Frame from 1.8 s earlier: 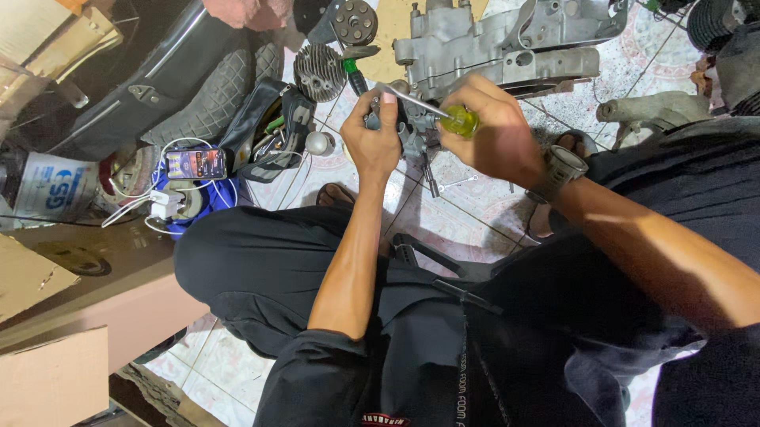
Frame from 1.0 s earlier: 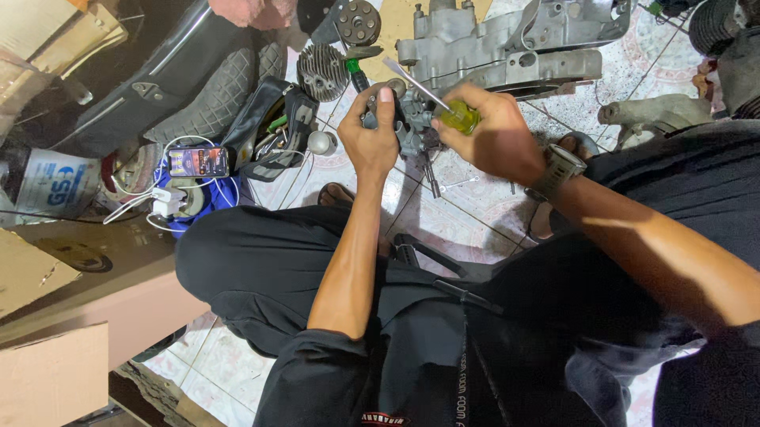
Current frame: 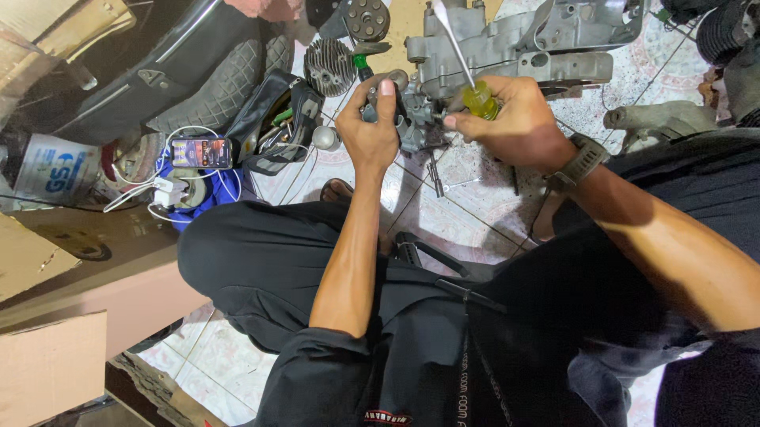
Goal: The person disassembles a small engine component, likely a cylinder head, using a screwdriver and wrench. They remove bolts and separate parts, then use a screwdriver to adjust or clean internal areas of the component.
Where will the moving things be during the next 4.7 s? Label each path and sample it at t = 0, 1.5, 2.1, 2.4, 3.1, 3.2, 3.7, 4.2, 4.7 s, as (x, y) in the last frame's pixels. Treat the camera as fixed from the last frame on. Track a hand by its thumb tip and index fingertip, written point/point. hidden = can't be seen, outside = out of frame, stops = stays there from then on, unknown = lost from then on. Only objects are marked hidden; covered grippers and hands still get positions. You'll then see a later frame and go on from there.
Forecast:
grey metal carburetor: (407, 115) (306, 102) (301, 104) (304, 105) (304, 105) (306, 104) (337, 114) (349, 115) (349, 116)
yellow and black screwdriver: (479, 97) (384, 133) (380, 148) (392, 146) (392, 138) (396, 136) (476, 122) (466, 174) (459, 174)
round white plastic lid: hidden (366, 140) (378, 137) (387, 135) (381, 138) (381, 135) (382, 142) stops
left hand: (385, 86)/(389, 81) (259, 90)/(286, 87) (252, 94)/(280, 89) (255, 96)/(286, 92) (257, 95)/(295, 110) (258, 96)/(296, 110) (295, 99)/(319, 92) (314, 99)/(324, 83) (319, 99)/(327, 85)
right hand: (448, 119)/(450, 110) (383, 141)/(394, 134) (372, 165)/(391, 139) (377, 164)/(403, 140) (376, 163)/(402, 129) (378, 163)/(405, 128) (471, 145)/(461, 122) (470, 192)/(458, 157) (464, 189)/(453, 160)

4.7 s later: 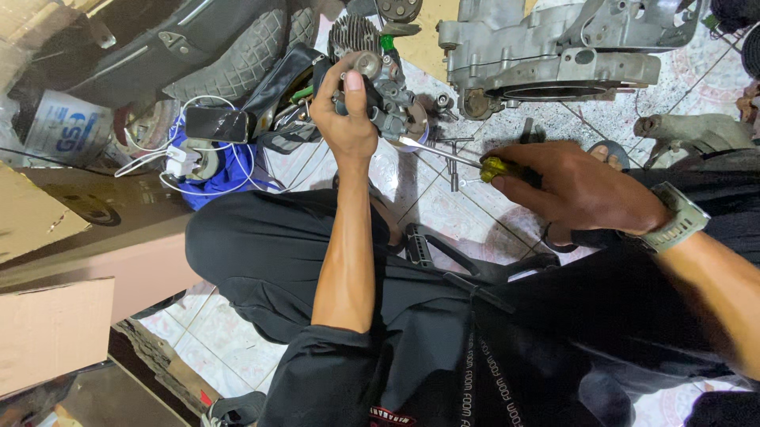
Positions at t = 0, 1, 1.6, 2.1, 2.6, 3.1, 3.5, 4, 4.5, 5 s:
grey metal carburetor: (382, 96) (386, 98) (390, 98) (390, 97) (390, 98) (393, 98) (389, 99) (390, 106) (399, 104) (399, 104)
yellow and black screwdriver: (492, 167) (513, 144) (510, 150) (511, 147) (510, 148) (510, 147) (505, 150) (510, 143) (521, 136) (522, 136)
left hand: (353, 75)/(362, 60) (357, 80)/(362, 61) (363, 81)/(368, 61) (362, 80)/(367, 59) (363, 81)/(365, 60) (365, 81)/(366, 58) (361, 84)/(362, 60) (364, 84)/(363, 63) (374, 83)/(372, 63) (375, 83)/(374, 65)
right hand: (497, 184)/(487, 152) (518, 166)/(508, 135) (511, 173)/(499, 134) (513, 172)/(501, 132) (512, 170)/(500, 133) (511, 170)/(500, 133) (507, 173)/(499, 140) (512, 164)/(509, 119) (522, 159)/(537, 121) (523, 156)/(544, 127)

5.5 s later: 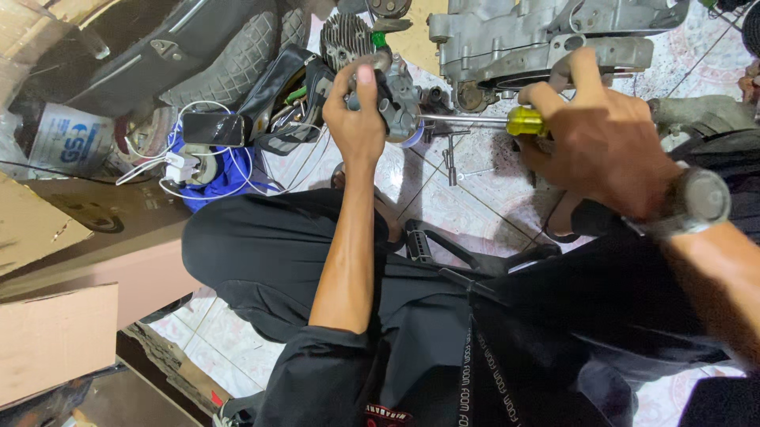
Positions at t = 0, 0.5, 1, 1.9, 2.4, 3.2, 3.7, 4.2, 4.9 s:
grey metal carburetor: (393, 98) (432, 110) (456, 122) (453, 109) (464, 122) (464, 126) stops
yellow and black screwdriver: (521, 121) (561, 114) (586, 85) (626, 39) (609, 57) (613, 60) (613, 62) (615, 59) (608, 51)
left hand: (365, 73)/(372, 63) (400, 87)/(396, 73) (464, 139)/(421, 80) (461, 124)/(441, 84) (474, 135)/(468, 102) (476, 139)/(470, 107) (478, 140)/(472, 109) (479, 142)/(473, 109) (483, 143)/(477, 113)
right hand: (522, 143)/(538, 101) (580, 133)/(579, 90) (590, 70)/outside (667, 15)/outside (647, 25)/outside (650, 21)/outside (649, 24)/outside (653, 20)/outside (631, 16)/outside

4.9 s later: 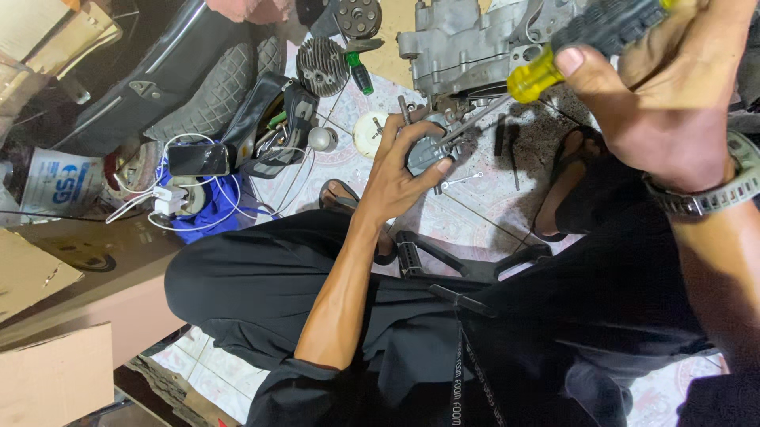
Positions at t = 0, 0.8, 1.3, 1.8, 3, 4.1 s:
right hand: (561, 39)/(657, 5) (625, 10)/outside (617, 16)/outside (623, 10)/outside (637, 6)/outside (638, 4)/outside

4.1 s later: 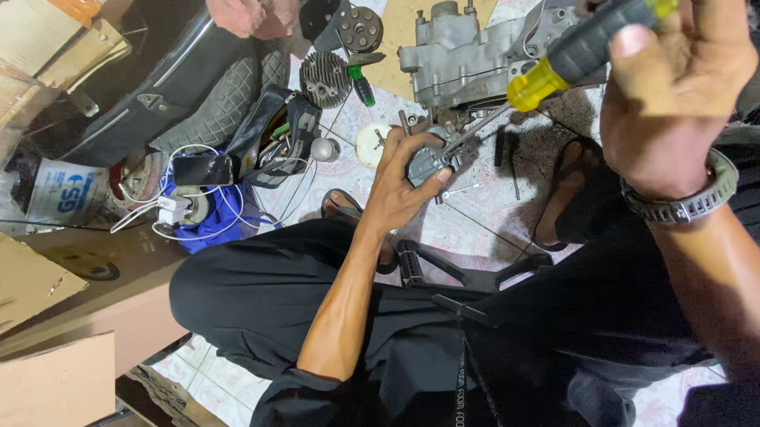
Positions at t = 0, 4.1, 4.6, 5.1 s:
right hand: (626, 29)/outside (632, 76)/(639, 57) (629, 19)/(653, 42) (645, 72)/(655, 76)

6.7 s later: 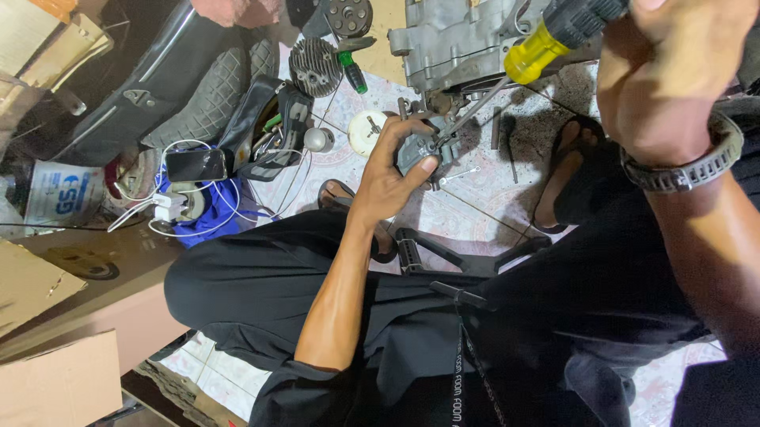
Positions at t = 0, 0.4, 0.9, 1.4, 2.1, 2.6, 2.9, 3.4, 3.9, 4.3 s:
grey metal carburetor: (425, 147) (424, 147) (427, 146) (425, 144) (417, 152) (407, 152) (400, 154) (405, 154) stops
yellow and black screwdriver: (537, 53) (535, 51) (540, 52) (568, 66) (467, 106) (451, 131) (444, 136) (451, 135) stops
left hand: (432, 159)/(427, 133) (430, 160)/(427, 132) (432, 159)/(429, 133) (425, 159)/(422, 130) (425, 160)/(420, 130) (417, 159)/(415, 130) (411, 163)/(407, 133) (416, 161)/(412, 133) (417, 162)/(411, 133) (423, 164)/(415, 131)
right hand: (622, 33)/(635, 15) outside/(653, 18) outside/(650, 24) (635, 72)/(635, 56) (436, 155)/(432, 135) (431, 156)/(425, 130) (422, 152)/(420, 137) (428, 151)/(421, 135) (429, 154)/(425, 134) (432, 150)/(429, 140)

